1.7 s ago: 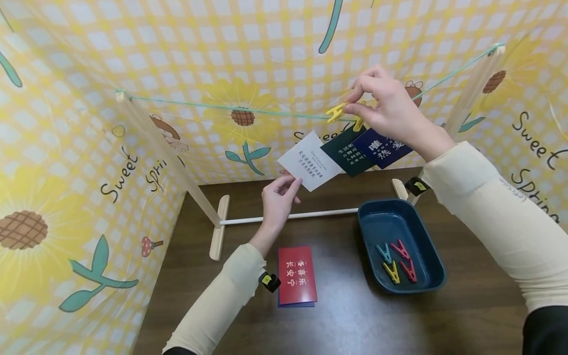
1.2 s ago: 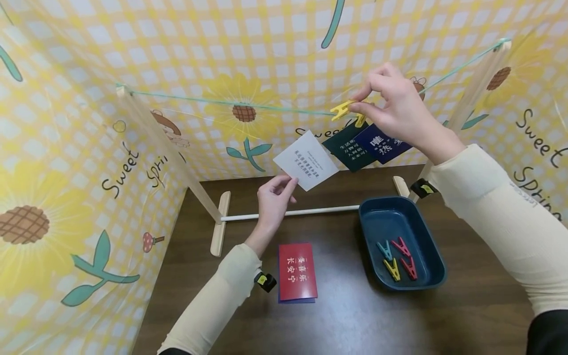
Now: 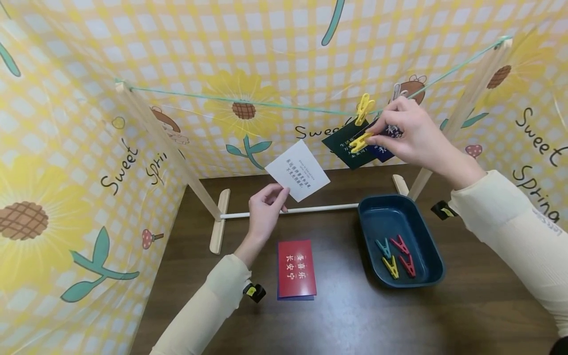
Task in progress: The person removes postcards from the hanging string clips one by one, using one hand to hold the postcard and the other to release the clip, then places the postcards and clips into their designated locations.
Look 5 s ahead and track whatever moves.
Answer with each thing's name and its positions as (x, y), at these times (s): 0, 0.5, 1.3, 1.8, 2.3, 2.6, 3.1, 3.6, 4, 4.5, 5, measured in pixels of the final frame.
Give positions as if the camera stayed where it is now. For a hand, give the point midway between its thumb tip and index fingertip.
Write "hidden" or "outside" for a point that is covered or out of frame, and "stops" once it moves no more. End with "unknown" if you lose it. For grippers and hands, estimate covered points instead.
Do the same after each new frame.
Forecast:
white postcard: (297, 171) (297, 177) (299, 189) (297, 195) (297, 200) (297, 204) (297, 213) (297, 217) (296, 224) (296, 233) (297, 243)
yellow clothespin: (359, 143) (370, 153) (377, 171) (381, 180) (380, 191) (379, 196) (380, 205) (383, 211) (384, 217) (386, 224) (383, 230)
left hand: (279, 189) (280, 196) (281, 207) (280, 212) (278, 217) (278, 218) (277, 223) (274, 223) (273, 229) (272, 236) (274, 244)
right hand: (361, 142) (369, 154) (374, 170) (376, 179) (371, 189) (369, 193) (369, 200) (372, 207) (372, 211) (373, 218) (369, 223)

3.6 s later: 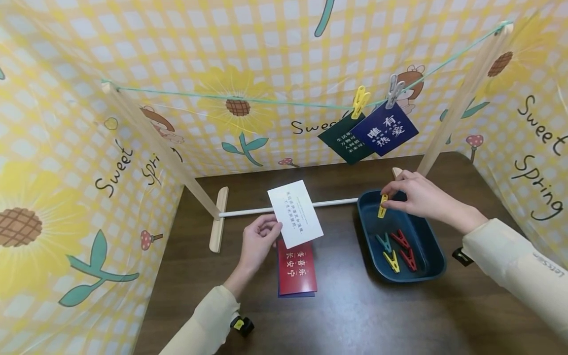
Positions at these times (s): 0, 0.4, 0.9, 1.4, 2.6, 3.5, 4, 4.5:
white postcard: (296, 214) (295, 221) (295, 230) (296, 240) (297, 257) (297, 262) stops
yellow clothespin: (382, 206) (383, 211) (386, 218) (382, 225) (376, 242) stops
left hand: (273, 220) (271, 227) (271, 234) (273, 242) (273, 256) (271, 265) stops
right hand: (371, 202) (371, 206) (372, 213) (368, 218) (359, 235) stops

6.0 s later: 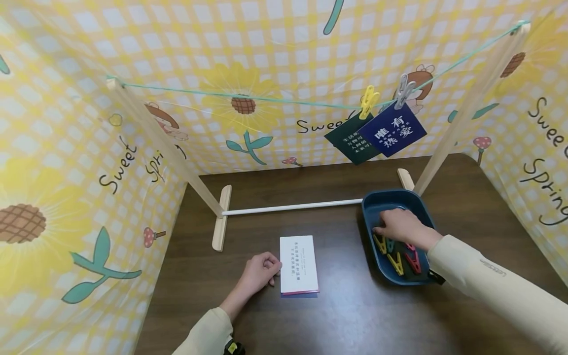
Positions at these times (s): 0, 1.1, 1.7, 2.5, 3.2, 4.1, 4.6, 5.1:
left hand: (271, 264) (271, 264) (270, 257) (285, 234) (297, 219) (308, 203) (316, 182) (319, 160)
right hand: (365, 229) (375, 238) (376, 236) (366, 211) (360, 185) (353, 164) (359, 128) (360, 102)

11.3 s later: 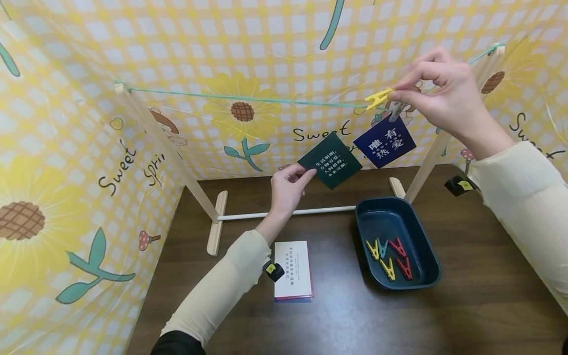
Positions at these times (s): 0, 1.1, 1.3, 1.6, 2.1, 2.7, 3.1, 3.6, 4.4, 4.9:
dark green postcard: (329, 161) (323, 171) (323, 174) (323, 178) (321, 182) (321, 195) (317, 210) (315, 215) (309, 226) (304, 236)
yellow clothespin: (378, 99) (385, 125) (386, 133) (386, 142) (383, 155) (378, 169) (377, 179) (375, 189) (374, 204) (374, 212)
left hand: (305, 172) (298, 180) (298, 183) (298, 185) (295, 187) (294, 194) (291, 198) (289, 204) (284, 212) (280, 223)
right hand: (385, 95) (389, 123) (389, 130) (387, 138) (380, 151) (373, 164) (371, 174) (368, 183) (365, 198) (365, 206)

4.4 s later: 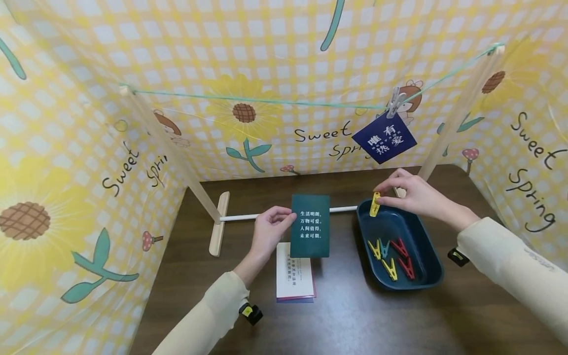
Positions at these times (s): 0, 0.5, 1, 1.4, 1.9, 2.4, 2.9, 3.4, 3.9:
dark green postcard: (311, 226) (305, 236) (303, 247) (300, 255) (295, 263) (293, 267) (294, 269) stops
yellow clothespin: (375, 204) (375, 212) (378, 220) (378, 225) (376, 229) (378, 230) (377, 225) stops
left hand: (286, 213) (281, 223) (280, 234) (277, 240) (273, 248) (269, 254) (267, 258) stops
right hand: (366, 197) (366, 206) (367, 213) (368, 217) (366, 220) (365, 221) (363, 216) stops

